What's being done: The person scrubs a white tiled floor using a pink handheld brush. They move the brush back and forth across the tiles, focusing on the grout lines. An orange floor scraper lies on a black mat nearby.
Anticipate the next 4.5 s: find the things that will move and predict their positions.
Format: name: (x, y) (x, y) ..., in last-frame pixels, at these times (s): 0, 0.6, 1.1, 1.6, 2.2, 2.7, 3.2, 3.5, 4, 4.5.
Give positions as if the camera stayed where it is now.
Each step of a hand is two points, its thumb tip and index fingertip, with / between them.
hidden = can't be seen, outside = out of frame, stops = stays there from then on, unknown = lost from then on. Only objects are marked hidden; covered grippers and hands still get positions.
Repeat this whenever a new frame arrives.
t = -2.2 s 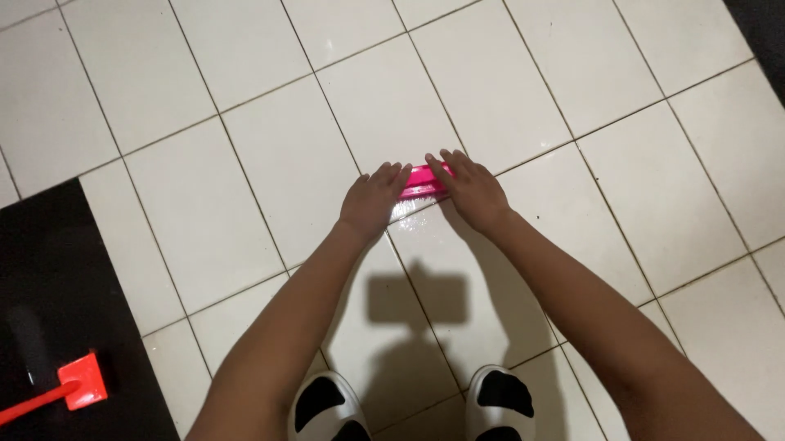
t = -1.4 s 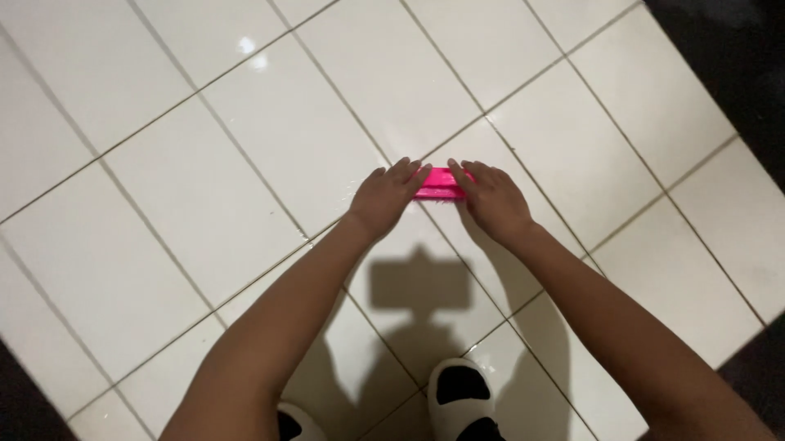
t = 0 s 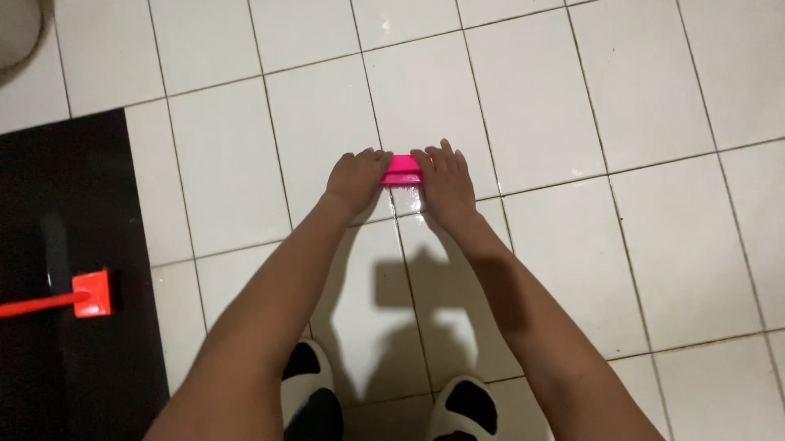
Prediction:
pink scrub brush: (402, 170) (443, 181) (470, 148) (482, 143) (462, 139) (442, 131) (440, 140) (439, 115) (441, 134) (436, 141)
left hand: (378, 178)/(386, 158) (405, 183)/(429, 161) (430, 142)/(465, 116) (443, 135)/(476, 113) (431, 138)/(451, 114) (413, 138)/(429, 110) (414, 154)/(426, 124) (410, 128)/(422, 96) (413, 148)/(427, 116) (412, 155)/(422, 126)
right hand: (424, 180)/(417, 150) (462, 203)/(461, 169) (491, 171)/(493, 136) (518, 187)/(512, 144) (487, 162)/(486, 127) (463, 147)/(460, 114) (466, 152)/(458, 126) (463, 127)/(456, 93) (467, 148)/(458, 114) (461, 155)/(453, 121)

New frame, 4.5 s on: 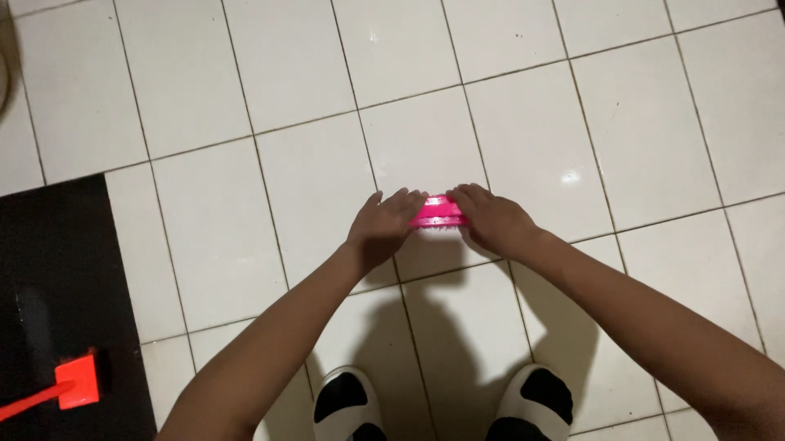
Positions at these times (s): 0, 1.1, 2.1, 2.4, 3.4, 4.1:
pink scrub brush: (438, 212) (439, 193) (461, 174) (463, 201) (480, 189) (483, 206)
left hand: (414, 226)/(423, 196) (411, 208)/(423, 177) (426, 188)/(445, 157) (438, 214)/(450, 184) (451, 202)/(464, 171) (460, 217)/(468, 191)
right hand: (465, 227)/(455, 191) (464, 206)/(455, 171) (485, 189)/(479, 154) (491, 211)/(480, 182) (504, 203)/(498, 169) (507, 222)/(500, 189)

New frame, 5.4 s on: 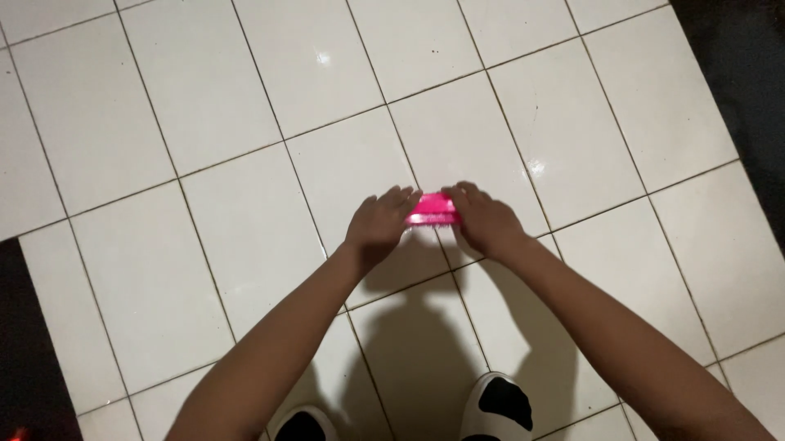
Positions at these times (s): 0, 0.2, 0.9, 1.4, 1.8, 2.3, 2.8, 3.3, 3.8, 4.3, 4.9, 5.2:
pink scrub brush: (433, 209) (437, 192) (459, 165) (471, 98) (469, 80) (360, 147) (280, 231) (319, 203) (340, 221) (363, 240) (369, 243) (371, 202)
left hand: (407, 223)/(416, 192) (407, 204)/(419, 175) (433, 179)/(445, 146) (446, 112)/(456, 76) (446, 94)/(455, 55) (341, 166)/(337, 129) (268, 251)/(262, 220) (301, 221)/(297, 189) (325, 239)/(321, 208) (345, 256)/(344, 227) (350, 254)/(353, 232) (351, 222)/(352, 188)
right hand: (457, 223)/(449, 190) (460, 208)/(454, 171) (482, 182)/(476, 145) (494, 117)/(491, 74) (491, 99)/(489, 58) (385, 160)/(375, 118) (311, 238)/(294, 206) (352, 212)/(334, 178) (369, 231)/(356, 198) (389, 251)/(379, 222) (398, 251)/(383, 224) (393, 210)/(385, 177)

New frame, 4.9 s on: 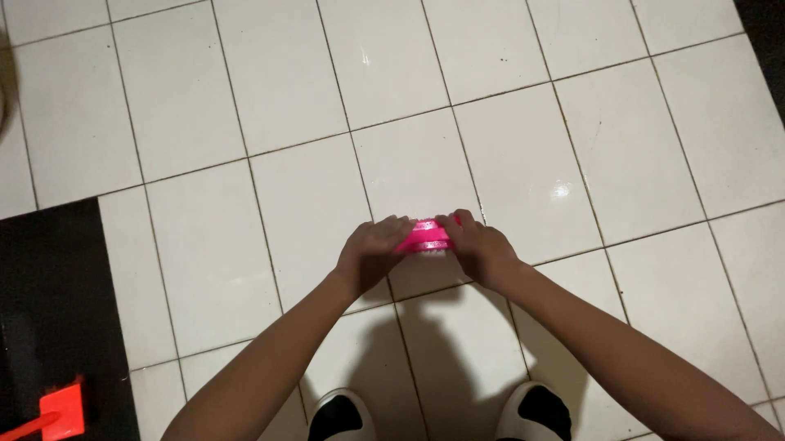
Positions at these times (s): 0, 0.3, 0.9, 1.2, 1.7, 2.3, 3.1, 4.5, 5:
pink scrub brush: (427, 235) (433, 196) (436, 210) (432, 189) (431, 189) (427, 199) (423, 184) (426, 194) (429, 214)
left hand: (408, 243)/(412, 223) (411, 213)/(416, 180) (418, 226)/(422, 195) (416, 207)/(416, 176) (413, 209)/(412, 173) (406, 218)/(410, 184) (402, 201)/(404, 169) (409, 212)/(409, 178) (409, 229)/(413, 198)
right hand: (455, 245)/(442, 217) (455, 205)/(450, 172) (461, 223)/(454, 190) (461, 201)/(451, 167) (458, 197)/(452, 172) (459, 220)/(444, 181) (453, 198)/(441, 166) (451, 209)/(447, 175) (456, 228)/(449, 197)

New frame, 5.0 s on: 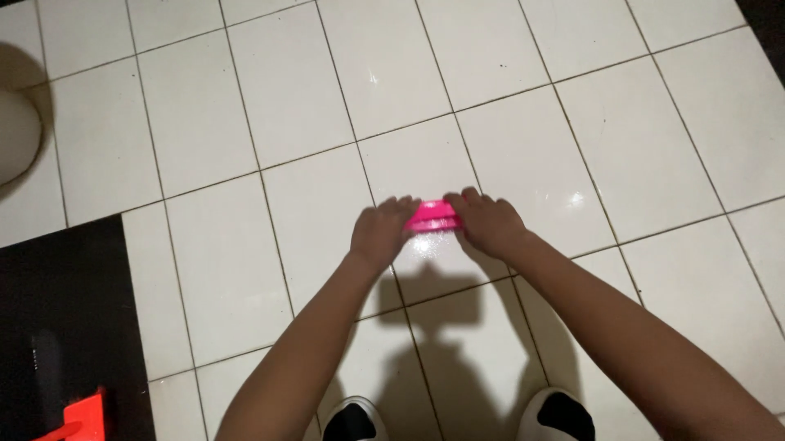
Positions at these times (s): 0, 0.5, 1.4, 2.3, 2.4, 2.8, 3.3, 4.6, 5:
pink scrub brush: (433, 217) (442, 231) (457, 222) (452, 231) (447, 220) (430, 157) (414, 83) (419, 222) (425, 217)
left hand: (413, 232)/(416, 202) (425, 245)/(428, 215) (438, 239)/(442, 208) (433, 248)/(435, 216) (428, 234)/(431, 204) (411, 176)/(412, 143) (399, 102)/(396, 67) (405, 237)/(405, 211) (404, 234)/(408, 202)
right hand: (460, 230)/(452, 199) (472, 245)/(463, 214) (482, 236)/(475, 204) (479, 246)/(471, 214) (473, 230)/(466, 202) (454, 168)/(446, 138) (439, 95)/(433, 67) (445, 231)/(440, 207) (449, 228)/(444, 199)

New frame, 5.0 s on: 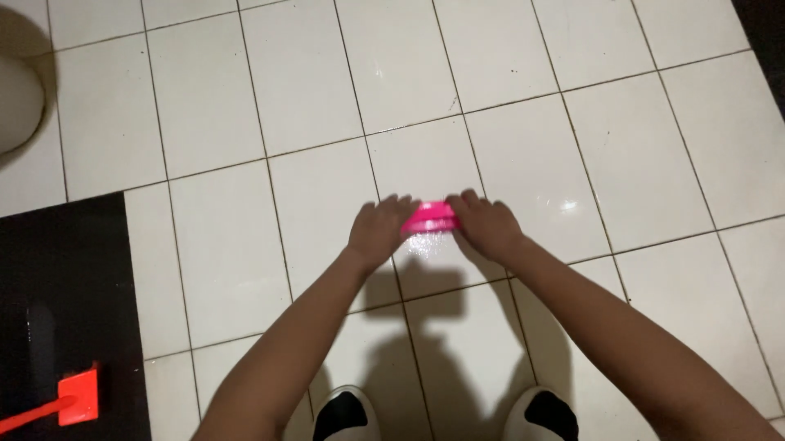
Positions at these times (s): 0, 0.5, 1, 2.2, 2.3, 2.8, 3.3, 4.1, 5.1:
pink scrub brush: (432, 217) (436, 240) (437, 251) (454, 245) (456, 250) (457, 232) (465, 209) (462, 226) (463, 199)
left hand: (410, 232)/(416, 201) (418, 256)/(424, 226) (417, 268)/(421, 239) (435, 259)/(439, 232) (433, 260)/(439, 235) (439, 250)/(443, 218) (443, 223)/(449, 193) (440, 242)/(451, 211) (442, 214)/(451, 184)
right hand: (455, 230)/(452, 200) (463, 256)/(461, 225) (467, 269)/(458, 237) (481, 267)/(474, 233) (483, 273)/(475, 237) (481, 246)/(476, 219) (488, 221)/(486, 195) (487, 238)/(480, 214) (487, 213)/(485, 187)

